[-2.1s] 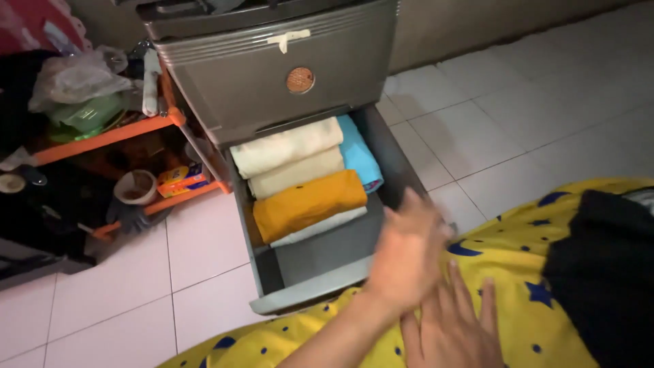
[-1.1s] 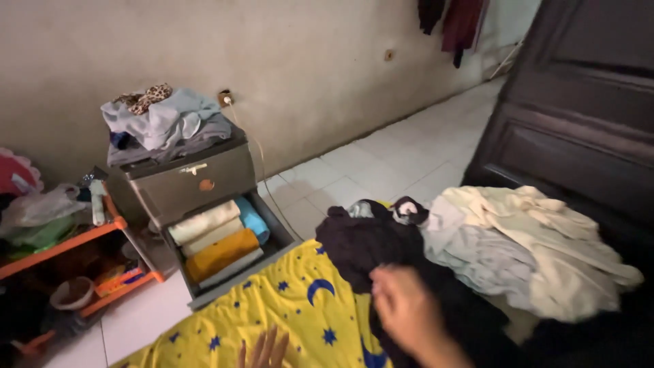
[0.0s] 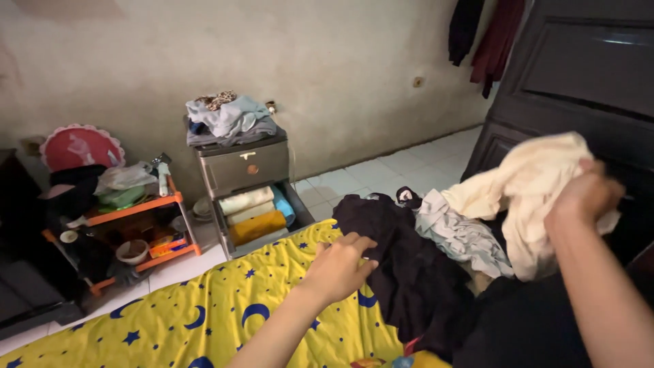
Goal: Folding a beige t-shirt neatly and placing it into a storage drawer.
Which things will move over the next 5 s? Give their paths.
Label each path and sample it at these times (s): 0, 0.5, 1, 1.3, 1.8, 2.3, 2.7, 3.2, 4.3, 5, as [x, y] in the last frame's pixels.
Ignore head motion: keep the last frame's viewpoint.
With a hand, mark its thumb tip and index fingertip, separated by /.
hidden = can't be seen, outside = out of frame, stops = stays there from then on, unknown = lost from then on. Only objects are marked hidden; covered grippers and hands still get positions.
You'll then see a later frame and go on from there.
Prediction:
beige printed t-shirt: [533, 194] [267, 244] outside outside outside outside outside outside outside [179, 365]
left hand: [375, 262]/[373, 245] [271, 262]/[262, 229] [114, 340]/[102, 320] outside outside outside outside outside outside outside
right hand: [589, 168]/[584, 162] [342, 136]/[329, 143] [230, 265]/[244, 271] outside/[192, 341] outside/[190, 367] outside/[199, 331] outside outside outside/[101, 361] outside

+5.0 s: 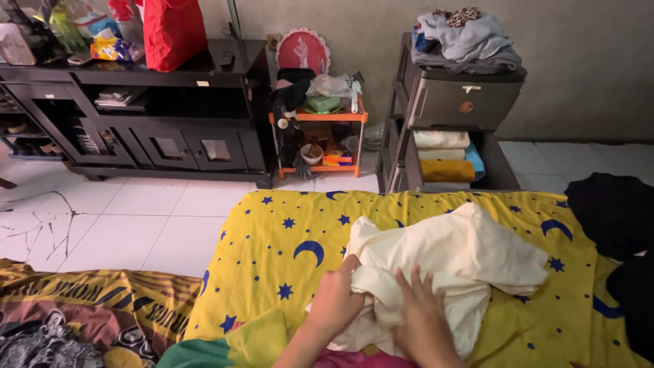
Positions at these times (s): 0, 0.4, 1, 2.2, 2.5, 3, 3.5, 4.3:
beige printed t-shirt: [434, 271] [423, 263] [401, 278] [389, 286] [369, 262] [361, 278] [402, 269] [344, 265]
left hand: [352, 294]/[358, 275] [313, 239]/[316, 230] [311, 239]/[314, 232] [284, 245]/[286, 239] [257, 231]/[257, 235] [352, 272]/[349, 254] [317, 259]/[332, 240] [209, 218]/[199, 217]
right hand: [396, 331]/[399, 272] [516, 249]/[512, 212] [489, 231]/[504, 208] [385, 245]/[389, 243] [451, 211]/[451, 201] [390, 256]/[382, 258] [471, 207]/[480, 187] [458, 242]/[453, 244]

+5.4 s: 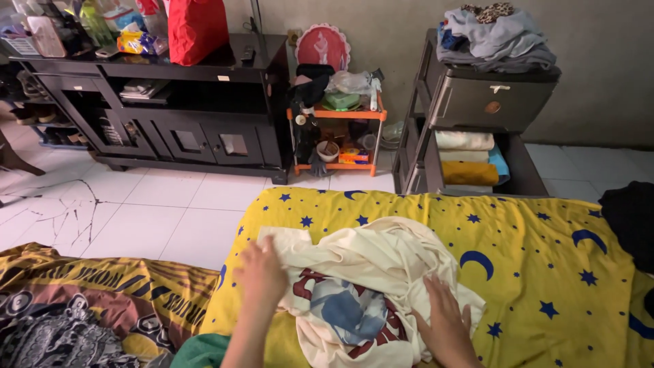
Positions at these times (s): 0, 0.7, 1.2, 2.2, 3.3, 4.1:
beige printed t-shirt: [368, 288] [383, 281] [377, 290] [374, 287] [374, 284] [390, 266]
left hand: [268, 275]/[270, 238] [302, 225]/[304, 224] [315, 234]/[316, 266] [324, 231]/[312, 223] [275, 221]/[277, 227] [291, 222]/[294, 225]
right hand: [414, 311]/[425, 279] [514, 259]/[521, 267] [485, 268]/[493, 258] [398, 264]/[448, 261] [617, 205]/[622, 196] [552, 179]/[565, 174]

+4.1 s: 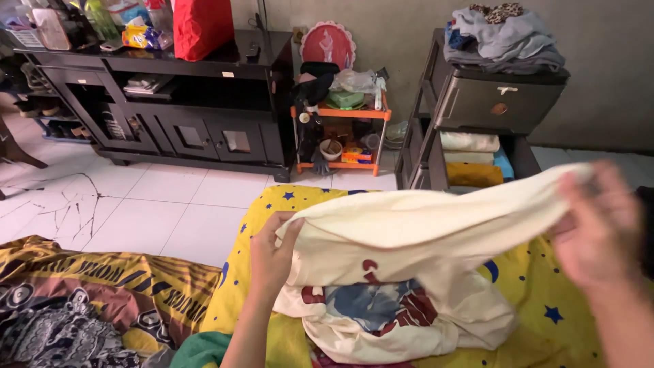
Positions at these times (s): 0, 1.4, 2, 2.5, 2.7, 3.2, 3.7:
beige printed t-shirt: [399, 266] [385, 288] [395, 288] [385, 289] [388, 291] [390, 292] [398, 286]
left hand: [299, 219]/[302, 223] [300, 242]/[308, 240] [324, 253]/[319, 259] [332, 260]/[329, 263] [338, 252]/[331, 263] [326, 307]/[340, 313] [333, 226]/[332, 228]
right hand: [567, 182]/[580, 178] [452, 240]/[459, 243] [486, 239]/[486, 245] [462, 276]/[464, 286] [479, 260]/[477, 267] [450, 297]/[452, 305] [499, 267]/[494, 263]

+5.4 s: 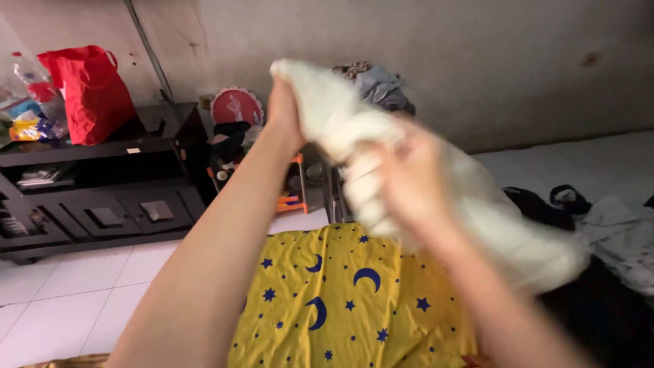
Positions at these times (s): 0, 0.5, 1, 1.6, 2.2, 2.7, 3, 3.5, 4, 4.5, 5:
beige printed t-shirt: [429, 184] [345, 281] [347, 279] [343, 282] [343, 284] [346, 283] [345, 284] [348, 281] [350, 290] [355, 284] [383, 194]
left hand: [284, 101]/[292, 89] [285, 318]/[280, 288] [296, 342]/[306, 332] [324, 341]/[328, 333] [324, 340]/[323, 334] [329, 337]/[326, 332] [330, 339]/[328, 324] [333, 345]/[331, 333] [334, 351]/[327, 351] [286, 339]/[302, 324] [249, 216]/[268, 197]
right hand: [377, 139]/[367, 126] [293, 335]/[287, 309] [452, 312]/[447, 301] [459, 310]/[464, 304] [461, 305]/[465, 312] [471, 311]/[474, 305] [475, 318]/[474, 321] [509, 310]/[517, 303] [508, 363]/[518, 351] [532, 346]/[535, 348] [546, 161]/[564, 156]

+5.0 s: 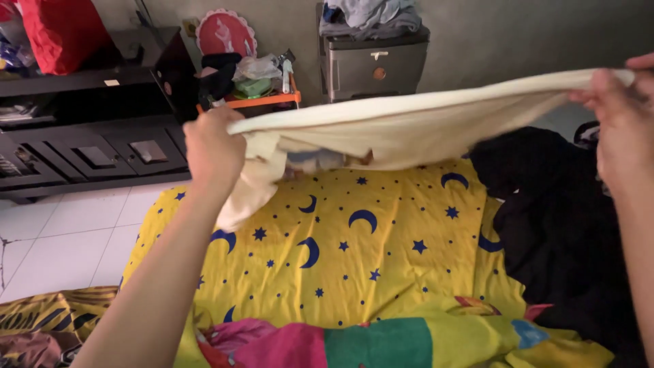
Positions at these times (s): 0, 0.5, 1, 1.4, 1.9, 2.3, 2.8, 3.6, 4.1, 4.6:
beige printed t-shirt: [383, 128] [387, 168] [375, 153] [347, 238] [344, 241] [340, 245] [336, 244] [336, 244] [336, 244] [336, 226]
left hand: [224, 147]/[246, 126] [222, 177]/[249, 162] [212, 201]/[236, 178] [252, 350]/[268, 328] [371, 270]/[365, 249] [393, 270]/[391, 245] [392, 270]/[389, 243] [403, 226]/[398, 208] [432, 191]/[439, 174] [452, 191]/[456, 186]
right hand: [590, 83]/[616, 76] [594, 130]/[615, 124] [605, 137]/[631, 141] [523, 290]/[534, 284] [503, 282]/[518, 282] [522, 290]/[504, 261] [407, 277]/[406, 247] [453, 220]/[469, 202] [451, 204]/[467, 204] [465, 203]/[462, 201]

